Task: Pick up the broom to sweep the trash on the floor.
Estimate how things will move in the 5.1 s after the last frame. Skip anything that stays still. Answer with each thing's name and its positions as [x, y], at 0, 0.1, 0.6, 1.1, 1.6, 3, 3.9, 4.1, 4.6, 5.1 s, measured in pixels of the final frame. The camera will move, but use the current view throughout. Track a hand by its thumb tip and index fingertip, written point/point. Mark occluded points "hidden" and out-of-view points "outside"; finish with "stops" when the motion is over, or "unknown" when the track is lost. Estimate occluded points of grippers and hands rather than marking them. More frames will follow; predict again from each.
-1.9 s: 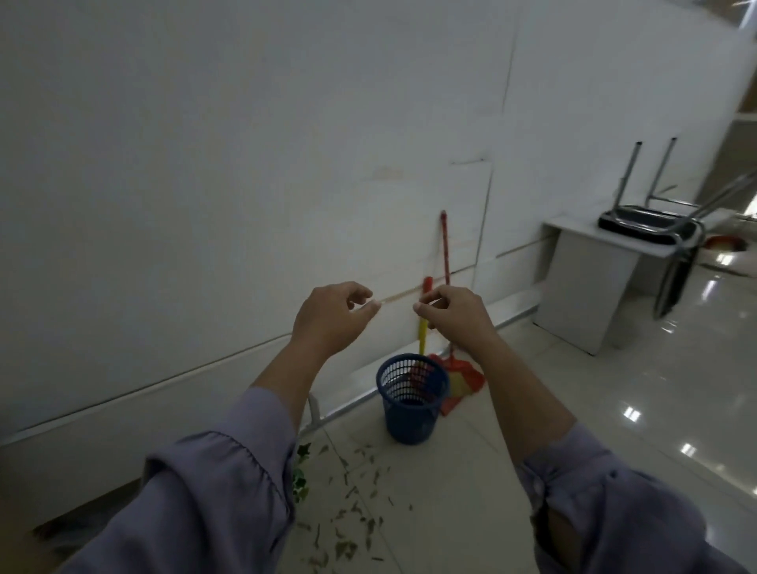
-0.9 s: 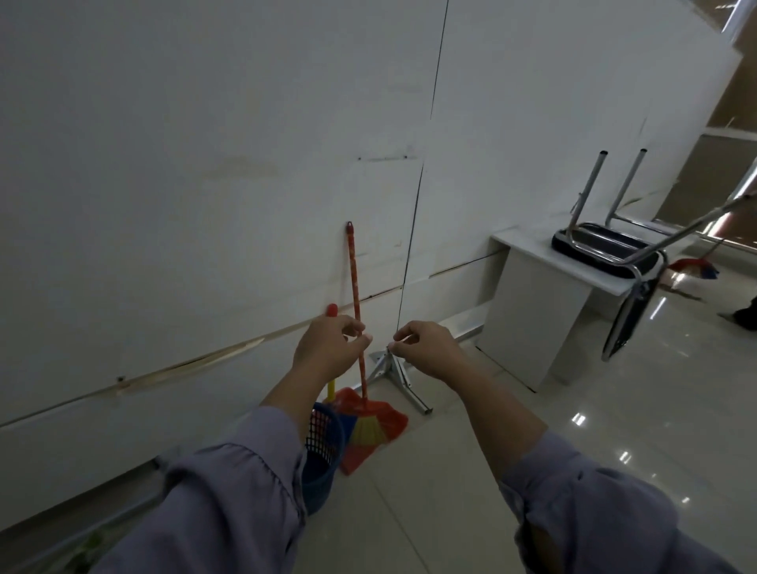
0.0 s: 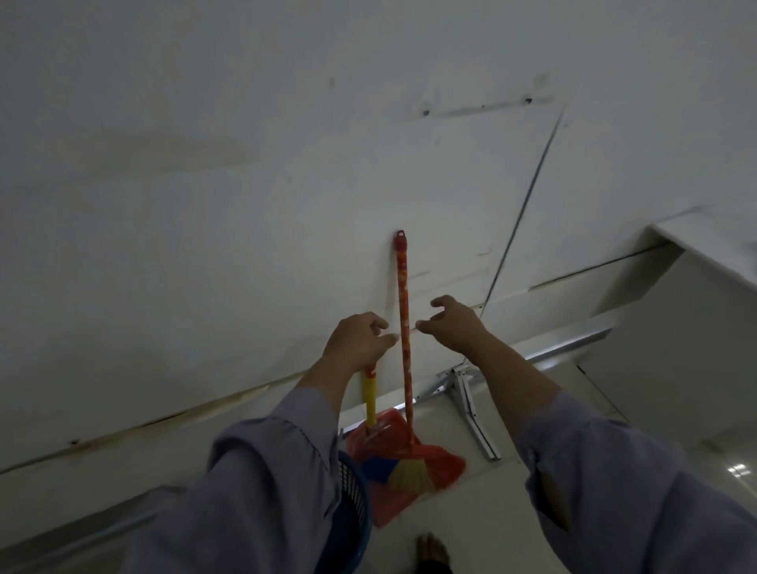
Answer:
orange-handled broom: [407, 365] [407, 365] [402, 373] [442, 369] [471, 397] outside outside outside outside outside
left hand: [400, 334]/[386, 323] [397, 327]/[383, 318] [388, 343]/[376, 340] [431, 380]/[413, 369] [522, 476]/[481, 427] unknown
right hand: [415, 323]/[430, 304] [409, 310]/[426, 290] [395, 297]/[400, 305] [459, 296]/[459, 307] [555, 369]/[539, 376] unknown

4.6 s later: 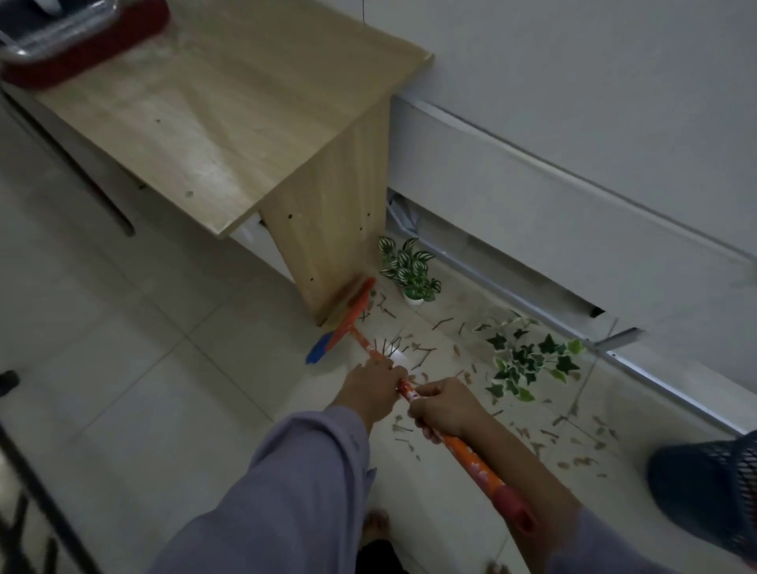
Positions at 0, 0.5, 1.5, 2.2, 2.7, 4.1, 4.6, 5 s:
orange-handled broom: [405, 388] [419, 418] outside outside outside [487, 509] [477, 526] [436, 506]
left hand: [397, 388]/[400, 377] [414, 418]/[413, 409] outside outside outside [478, 501]/[476, 483] [464, 517]/[467, 503] [432, 502]/[426, 486]
right hand: [414, 415]/[410, 411] [430, 449]/[424, 448] outside outside outside [485, 537]/[489, 550] [477, 564]/outside [447, 555]/[451, 564]

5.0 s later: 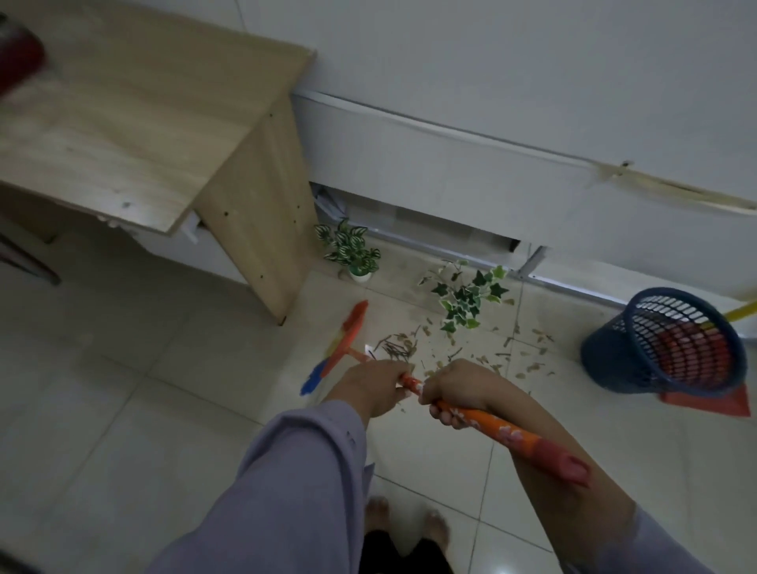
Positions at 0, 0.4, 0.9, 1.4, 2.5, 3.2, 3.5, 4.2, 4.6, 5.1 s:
orange-handled broom: [410, 383] [365, 354] [349, 322] [355, 352] [522, 476] [582, 469] [538, 486] [608, 488] [590, 483] [551, 448]
left hand: [409, 390]/[402, 383] [363, 356]/[358, 341] [347, 327]/[346, 315] [354, 358]/[350, 354] [509, 473]/[497, 458] [576, 473]/[563, 454] [524, 478]/[514, 467] [594, 483]/[585, 479] [579, 485]/[569, 480] [541, 446]/[532, 438]
right hand: [424, 401]/[427, 404] [374, 367]/[372, 370] [351, 332]/[349, 332] [357, 359]/[357, 362] [552, 511]/[543, 511] [606, 501]/[596, 502] [567, 516]/[557, 518] [651, 526]/[636, 525] [621, 512]/[614, 519] [573, 472]/[565, 473]

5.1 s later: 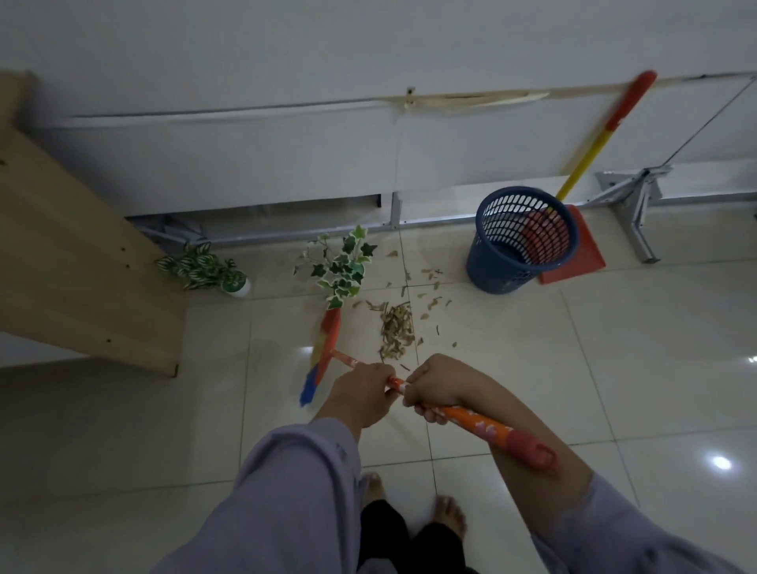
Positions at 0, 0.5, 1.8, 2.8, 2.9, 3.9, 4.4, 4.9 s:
orange-handled broom: [397, 385] [468, 384] [413, 372] [571, 350] [566, 333] [539, 271] [526, 264] [526, 268]
left hand: [397, 386]/[392, 381] [463, 384]/[456, 378] [411, 374]/[402, 374] [559, 354]/[551, 335] [555, 337]/[547, 315] [536, 281]/[526, 273] [521, 271]/[519, 262] [517, 273]/[516, 267]
right hand: [407, 401]/[404, 404] [484, 399]/[482, 405] [422, 384]/[419, 388] [604, 363]/[590, 368] [598, 347]/[581, 350] [564, 273]/[560, 282] [545, 272]/[533, 259] [558, 278]/[544, 262]

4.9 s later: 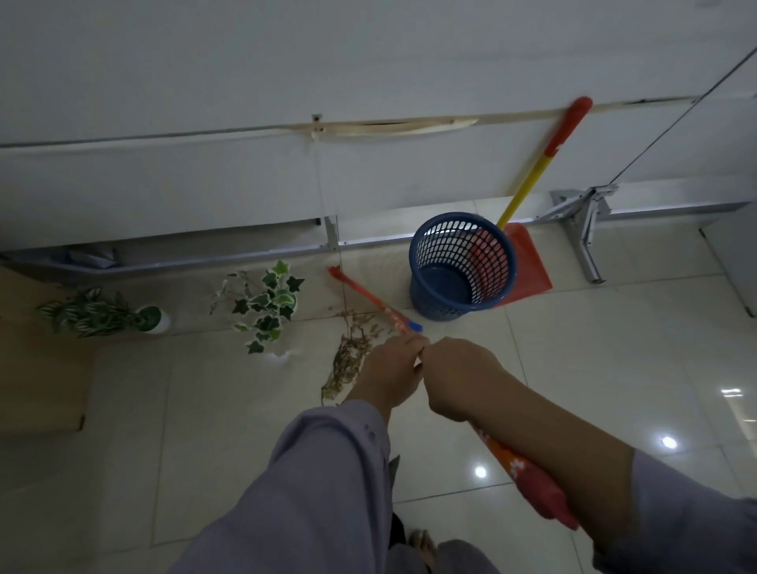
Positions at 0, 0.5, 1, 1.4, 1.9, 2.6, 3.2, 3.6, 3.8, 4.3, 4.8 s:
orange-handled broom: [421, 359] [400, 402] [482, 508] [479, 548] [431, 438] [408, 550] outside outside outside outside outside
left hand: [417, 358]/[420, 344] [405, 417]/[402, 398] [474, 497]/[469, 475] [472, 535]/[467, 511] [437, 464]/[427, 432] [390, 518]/[386, 487] [443, 567]/[434, 526] [413, 571]/[393, 521] outside/[418, 528] outside/[432, 562] outside/[315, 548]
right hand: [443, 390]/[436, 358] [414, 445]/[408, 409] [529, 573]/[514, 541] outside [446, 483]/[435, 457] outside outside outside outside outside outside

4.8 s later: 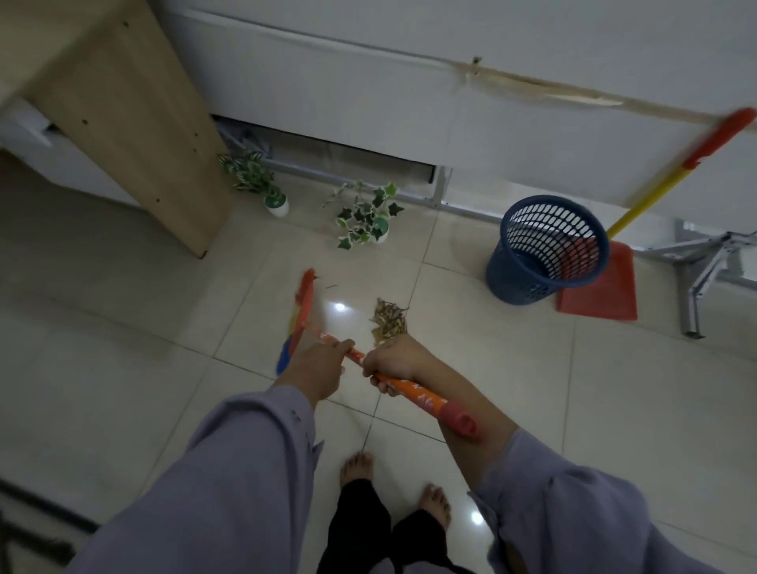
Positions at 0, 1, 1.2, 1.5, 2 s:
orange-handled broom: [357, 357] [458, 311] [523, 326] [704, 394] outside
left hand: [343, 363]/[352, 337] [418, 301]/[417, 296] [478, 285]/[472, 276] [600, 310]/[575, 312] outside
right hand: [366, 375]/[368, 377] [492, 312]/[499, 321] [556, 324]/[562, 334] [748, 402]/outside outside

